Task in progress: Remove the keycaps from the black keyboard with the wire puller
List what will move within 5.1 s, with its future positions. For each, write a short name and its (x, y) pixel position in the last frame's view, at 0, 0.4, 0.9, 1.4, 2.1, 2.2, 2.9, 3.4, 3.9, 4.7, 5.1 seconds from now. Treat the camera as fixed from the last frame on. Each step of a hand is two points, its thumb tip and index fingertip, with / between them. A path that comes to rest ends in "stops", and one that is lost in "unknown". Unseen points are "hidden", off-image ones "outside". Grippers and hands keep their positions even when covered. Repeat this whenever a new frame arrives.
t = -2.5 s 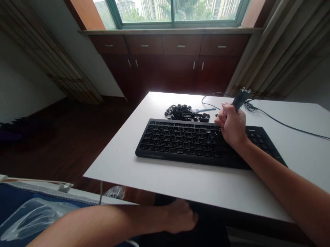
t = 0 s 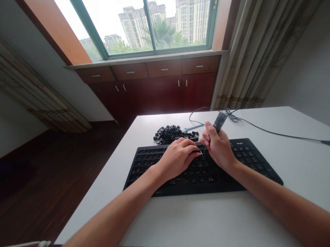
wire keycap puller with dark handle: (218, 125) (212, 125) (213, 126) (214, 127) (222, 125) (221, 125) (214, 127) (212, 131) (218, 135) (216, 129) (215, 130)
left hand: (201, 154)/(201, 152) (200, 154)/(201, 152) (198, 157)/(202, 147) (208, 158)/(209, 147) (207, 162)/(204, 143) (207, 162)/(203, 145) (206, 160)/(203, 144) (206, 159)/(204, 147) (200, 149)/(201, 147) (200, 154)/(201, 151) (202, 158)/(200, 146)
right hand: (205, 121)/(210, 134) (200, 123)/(205, 135) (199, 127)/(207, 140) (200, 127)/(208, 141) (208, 124)/(215, 137) (207, 123)/(213, 136) (202, 126)/(206, 139) (202, 129)/(203, 145) (198, 140)/(199, 144) (202, 133)/(206, 144) (199, 135)/(203, 148)

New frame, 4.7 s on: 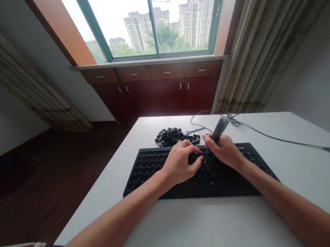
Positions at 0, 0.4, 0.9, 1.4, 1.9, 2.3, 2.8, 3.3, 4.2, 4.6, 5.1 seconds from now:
left hand: (202, 158)/(202, 154) (203, 161)/(201, 149) (204, 162)/(202, 151) (204, 159)/(203, 152) (204, 159)/(203, 153) (204, 158)/(203, 152) (204, 158)/(204, 154) (204, 157)/(204, 154) (204, 157)/(204, 155) (210, 157)/(211, 142) (208, 155)/(212, 144)

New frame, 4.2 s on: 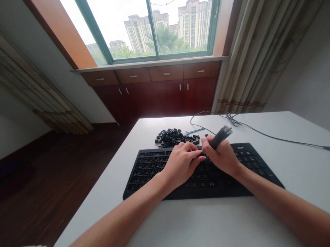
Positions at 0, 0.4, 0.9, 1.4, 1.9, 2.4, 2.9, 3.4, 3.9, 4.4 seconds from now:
wire keycap puller with dark handle: (219, 138) (218, 138) (218, 133) (229, 131) (231, 131) (229, 132) (226, 133) (217, 133) (209, 137) (211, 137)
black keycap: hidden hidden hidden (198, 152) (176, 137) hidden hidden hidden hidden hidden
left hand: (203, 158)/(203, 156) (209, 157)/(210, 143) (208, 155)/(212, 145) (200, 155)/(200, 149) (178, 137)/(177, 136) (169, 134)/(170, 132) (197, 157)/(198, 152) (199, 161)/(201, 158) (198, 161)/(201, 158) (201, 163)/(202, 160)
right hand: (203, 140)/(209, 153) (203, 140)/(209, 152) (206, 136)/(210, 149) (210, 130)/(211, 144) (210, 131)/(211, 145) (210, 131)/(210, 145) (209, 135)/(213, 151) (203, 137)/(213, 151) (200, 142)/(211, 154) (202, 141)/(213, 153)

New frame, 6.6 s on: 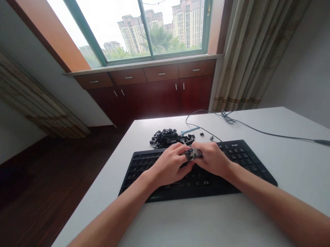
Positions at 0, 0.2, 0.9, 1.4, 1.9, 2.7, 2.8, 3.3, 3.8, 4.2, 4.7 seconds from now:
wire keycap puller with dark handle: (193, 154) (200, 140) (215, 130) (215, 127) (219, 127) (205, 134) (203, 137) (195, 144) (200, 151) (195, 148) (199, 147)
left hand: (193, 161)/(195, 161) (197, 165)/(199, 152) (207, 163)/(209, 144) (201, 162)/(199, 149) (185, 157)/(187, 155) (191, 162)/(190, 157) (195, 170)/(193, 162) (197, 172)/(195, 168) (195, 172)/(195, 165) (202, 171)/(206, 155) (203, 168)/(210, 154)
right hand: (190, 153)/(195, 156) (191, 144)/(199, 153) (195, 136)/(204, 148) (200, 129)/(204, 146) (202, 128)/(206, 145) (194, 138)/(203, 152) (192, 143)/(203, 155) (190, 151)/(197, 158) (189, 156)/(197, 163) (184, 155)/(198, 164) (188, 151)/(201, 160)

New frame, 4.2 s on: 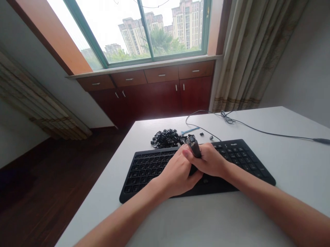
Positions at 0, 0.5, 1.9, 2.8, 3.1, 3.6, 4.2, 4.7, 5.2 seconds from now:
wire keycap puller with dark handle: (195, 148) (199, 146) (217, 128) (216, 129) (216, 129) (225, 120) (231, 116) (216, 134) (215, 138)
black keycap: hidden hidden (185, 150) (165, 136) hidden hidden hidden hidden hidden
left hand: (202, 170)/(206, 155) (203, 167)/(210, 153) (186, 154)/(184, 150) (165, 137)/(167, 135) (164, 137)/(166, 134) (176, 142)/(178, 139) (202, 172)/(201, 163) (207, 176)/(208, 164) (207, 175)/(207, 164)
right hand: (184, 154)/(198, 163) (188, 150)/(201, 159) (201, 130)/(206, 149) (200, 131)/(206, 149) (200, 131)/(206, 149) (206, 124)/(211, 140) (216, 117)/(218, 136) (204, 139)/(213, 153) (203, 142)/(210, 151)

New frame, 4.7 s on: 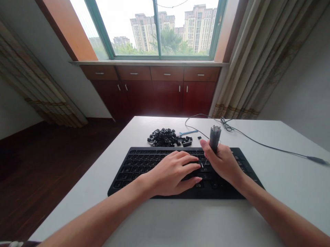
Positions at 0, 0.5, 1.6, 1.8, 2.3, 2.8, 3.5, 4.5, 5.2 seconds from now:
wire keycap puller with dark handle: (214, 140) (214, 143) (212, 148) (212, 143) (211, 143) (211, 142) (225, 137) (226, 137) (208, 149)
black keycap: hidden hidden hidden hidden hidden hidden (199, 162) (186, 144) hidden
left hand: (201, 181)/(203, 169) (200, 180)/(202, 169) (200, 175)/(199, 168) (201, 171)/(200, 160) (208, 167)/(211, 147) (207, 165)/(210, 148) (200, 165)/(199, 165) (183, 147)/(187, 147) (197, 173)/(196, 169)
right hand: (202, 143)/(209, 158) (200, 146)/(207, 155) (196, 149)/(203, 158) (196, 147)/(204, 158) (197, 148)/(205, 158) (200, 143)/(205, 156) (208, 137)/(213, 156) (209, 137)/(214, 157) (196, 152)/(205, 164)

